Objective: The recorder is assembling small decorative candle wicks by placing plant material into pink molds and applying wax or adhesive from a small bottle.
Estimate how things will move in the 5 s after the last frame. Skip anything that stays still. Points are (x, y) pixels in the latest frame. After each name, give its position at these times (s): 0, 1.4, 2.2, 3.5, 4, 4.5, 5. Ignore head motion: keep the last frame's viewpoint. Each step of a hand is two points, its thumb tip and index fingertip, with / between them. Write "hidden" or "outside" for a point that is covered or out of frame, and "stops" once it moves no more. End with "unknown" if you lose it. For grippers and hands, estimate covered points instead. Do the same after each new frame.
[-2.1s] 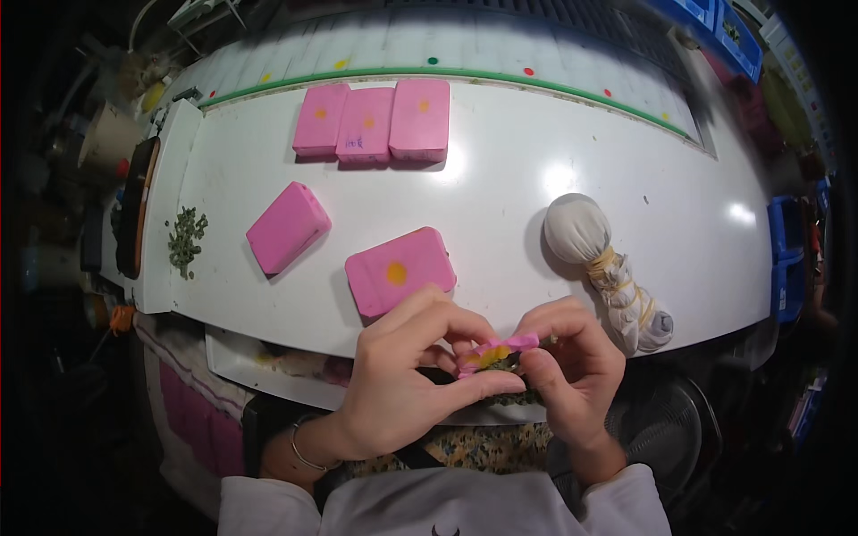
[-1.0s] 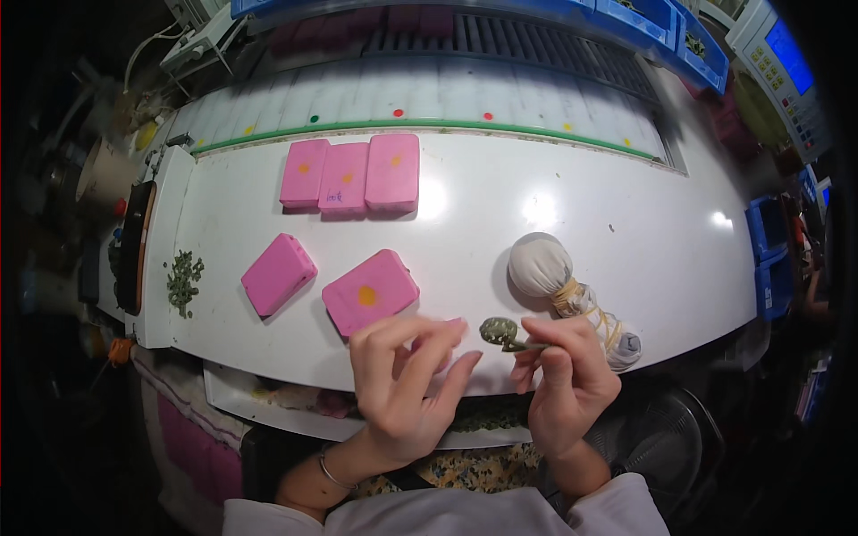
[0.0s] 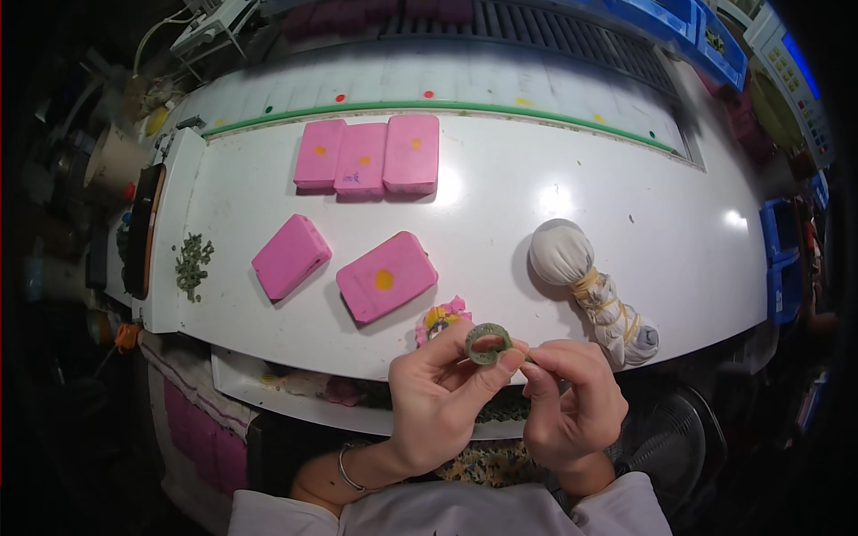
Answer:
pink rubber mold with large yellow spot: (386, 276) (386, 276) (405, 280) (421, 254) (366, 272) (365, 294) (358, 303)
small pink and yellow mold insert: (442, 322) (442, 322) (442, 322) (442, 322) (442, 322) (429, 314) (470, 331)
green wax ring: (488, 344) (613, 237) hidden hidden hidden hidden hidden
white cloth powder pouch with rubber bands: (586, 284) (586, 284) (586, 284) (476, 323) (532, 279) (579, 271) (579, 271)
left hand: (512, 362)/(514, 347) (449, 332)/(443, 285) (411, 343)/(400, 244) (366, 231)/(437, 229) (296, 231)/(383, 221) (392, 305)/(346, 264) (465, 341)/(474, 316)
right hand: (520, 360)/(536, 346) (616, 252)/(624, 231) (468, 382)/(436, 303) (524, 384)/(442, 320) (548, 335)/(495, 286) (462, 323)/(460, 265) (502, 319)/(498, 284)

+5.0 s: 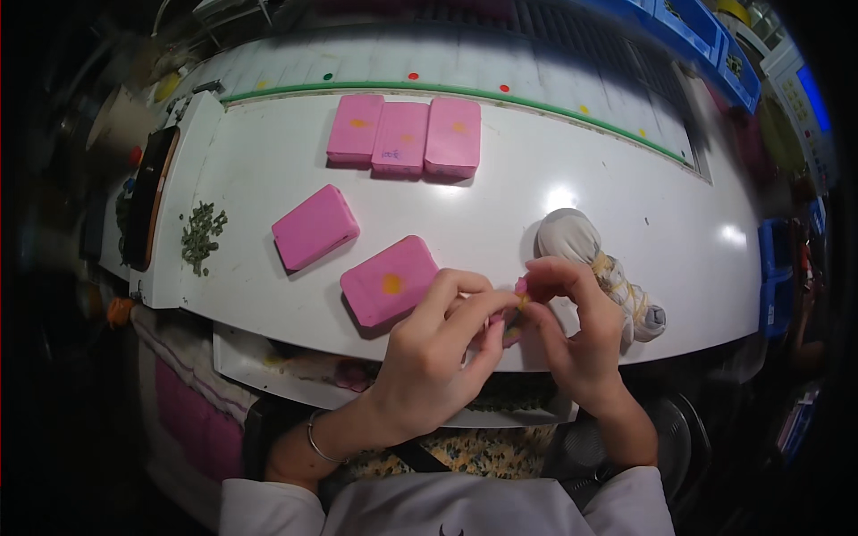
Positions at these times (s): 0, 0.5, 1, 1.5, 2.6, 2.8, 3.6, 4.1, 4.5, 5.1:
small pink and yellow mold insert: (513, 314) (529, 304) (539, 296) (539, 314) (537, 290) (533, 308) (530, 318) (533, 316) (534, 337) (536, 323)
white cloth powder pouch with rubber bands: (597, 267) (597, 267) (597, 267) (597, 267) (563, 331) (579, 331) (616, 315) (607, 290) (569, 302) (602, 272)
left hand: (499, 325)/(513, 300) (538, 386)/(530, 362) (523, 373)/(523, 336) (518, 373)/(543, 273) (528, 372)/(533, 257) (524, 370)/(529, 253) (521, 375)/(527, 254) (529, 370)/(526, 236) (534, 374)/(523, 234) (524, 372)/(531, 258)
right hand: (531, 306)/(534, 270) (529, 297)/(534, 264) (541, 286)/(542, 269) (539, 277)/(546, 258) (569, 363)/(545, 324) (577, 366)/(560, 325) (606, 360)/(587, 311) (604, 345)/(583, 287) (579, 344)/(548, 295) (598, 320)/(591, 266)

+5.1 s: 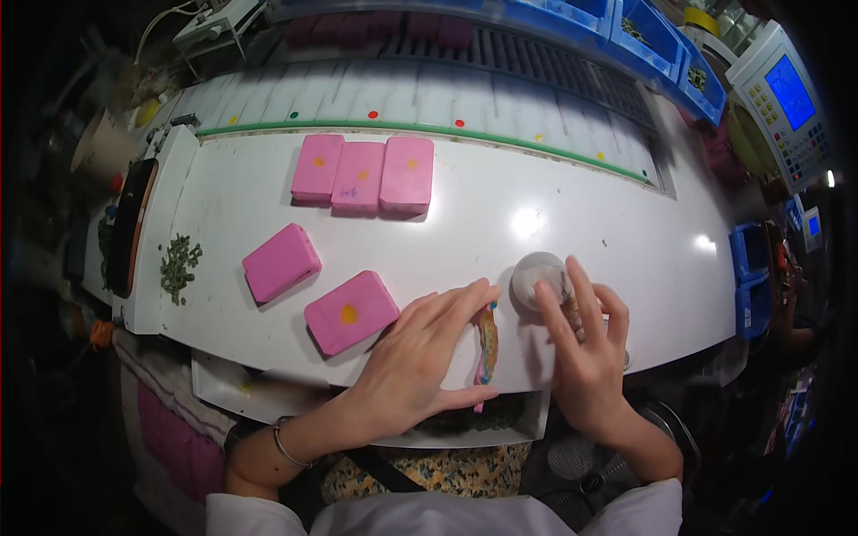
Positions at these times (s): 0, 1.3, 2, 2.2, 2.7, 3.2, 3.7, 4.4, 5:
small pink and yellow mold insert: (485, 347) (490, 357) (511, 351) (505, 342) (503, 355) (512, 366) (505, 378) (482, 339) (464, 314)
white cloth powder pouch with rubber bands: (558, 295) (561, 286) (561, 286) (561, 286) (561, 286) (561, 286) (561, 286) (561, 286) (555, 319)
left hand: (485, 393)/(483, 286) (490, 333)/(506, 322) (500, 374)/(503, 300) (486, 348)/(507, 310) (515, 360)/(527, 337) (503, 381)/(509, 312) (490, 358)/(509, 348) (497, 399)/(501, 326) (484, 367)/(477, 296)
right hand: (557, 340)/(543, 290) (507, 380)/(504, 324) (532, 327)/(541, 318) (529, 336)/(540, 316) (517, 362)/(523, 339) (531, 312)/(534, 314) (507, 329)/(516, 324) (542, 375)/(562, 337) (581, 356)/(562, 292)

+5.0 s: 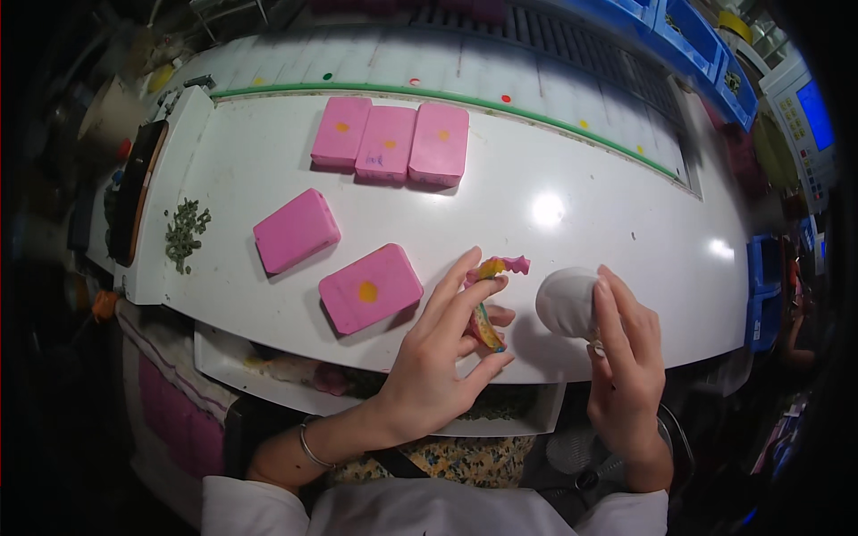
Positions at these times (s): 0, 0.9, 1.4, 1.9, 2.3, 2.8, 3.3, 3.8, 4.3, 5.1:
pink rubber mold with large yellow spot: (370, 289) (370, 289) (370, 289) (381, 286) (421, 324) (417, 337) (439, 355) (461, 343) (464, 337) (451, 342)
small pink and yellow mold insert: (488, 297) (493, 276) (494, 310) (499, 311) (486, 323) (461, 322) (452, 313) (466, 316) (469, 309) (458, 303)
white cloth powder pouch with rubber bands: (585, 311) (544, 334) (569, 291) (603, 287) stops
left hand: (503, 355)/(503, 280) (495, 353)/(504, 279) (498, 355)/(509, 302) (425, 337)/(394, 271) (433, 346)/(399, 259) (353, 258)/(448, 277) (384, 276)/(463, 291) (430, 288)/(449, 259) (431, 292)/(439, 252) (409, 271)/(458, 253)
right hand: (603, 351)/(593, 282) (544, 367)/(521, 329) (584, 330)/(569, 264) (522, 326)/(524, 304) (507, 344)/(509, 313) (481, 349)/(484, 327) (474, 327)/(486, 309) (468, 334)/(474, 293) (463, 343)/(478, 297) (477, 304)/(480, 282)

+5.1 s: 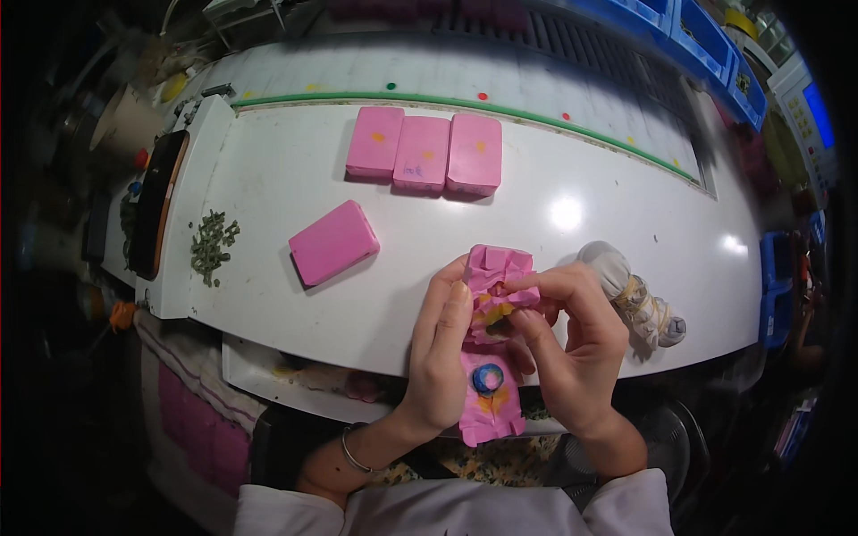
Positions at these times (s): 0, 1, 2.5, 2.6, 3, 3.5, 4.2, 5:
pink rubber mold with large yellow spot: (492, 348) (498, 351) (539, 341) (539, 341) (537, 351) (540, 344) (557, 357) (509, 335)
small pink and yellow mold insert: (499, 311) (502, 319) (522, 320) (523, 319) (518, 327) (521, 326) hidden hidden
left hand: (452, 282)/(495, 263) (445, 286)/(490, 272) (517, 326)/(519, 287) (517, 329)/(520, 289) (515, 341)/(518, 299) (515, 343)/(521, 297) (520, 380)/(549, 325) (487, 306)/(520, 310)
right hand: (516, 311)/(520, 291) (502, 331)/(516, 308) (535, 301)/(529, 280) (541, 302)/(532, 279) (530, 325)/(526, 288) (552, 344)/(568, 289) (553, 375)/(585, 333) (541, 332)/(548, 272)

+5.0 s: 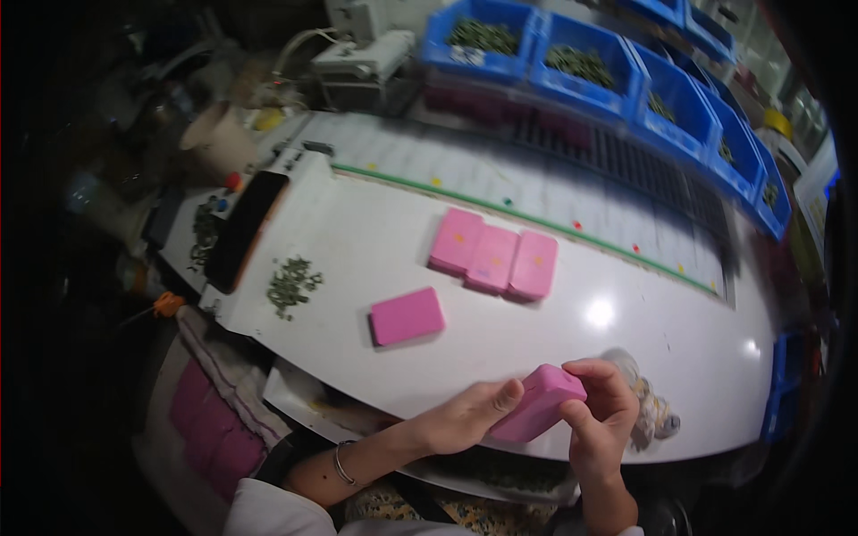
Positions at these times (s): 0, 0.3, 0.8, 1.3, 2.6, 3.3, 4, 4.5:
pink rubber mold with large yellow spot: (536, 405) (410, 259) (341, 112) (347, 112) hidden hidden hidden hidden
pink rubber mold with small yellow spot: (534, 265) (534, 265) (534, 265) (534, 265) (524, 364) (567, 413) (566, 418) (551, 420)
left hand: (521, 385)/(543, 394) (421, 262)/(440, 268) (351, 119)/(329, 121) (434, 255)/(412, 221) (547, 385)/(538, 345) (552, 441)/(570, 376) (556, 455)/(559, 374) (533, 416)/(544, 369)
right hand: (557, 410)/(571, 366) (517, 376)/(521, 354) (503, 385)/(497, 379) (503, 389)/(501, 378) (525, 394)/(553, 306) (537, 432)/(563, 429) (568, 431)/(551, 420) (563, 434)/(540, 418)

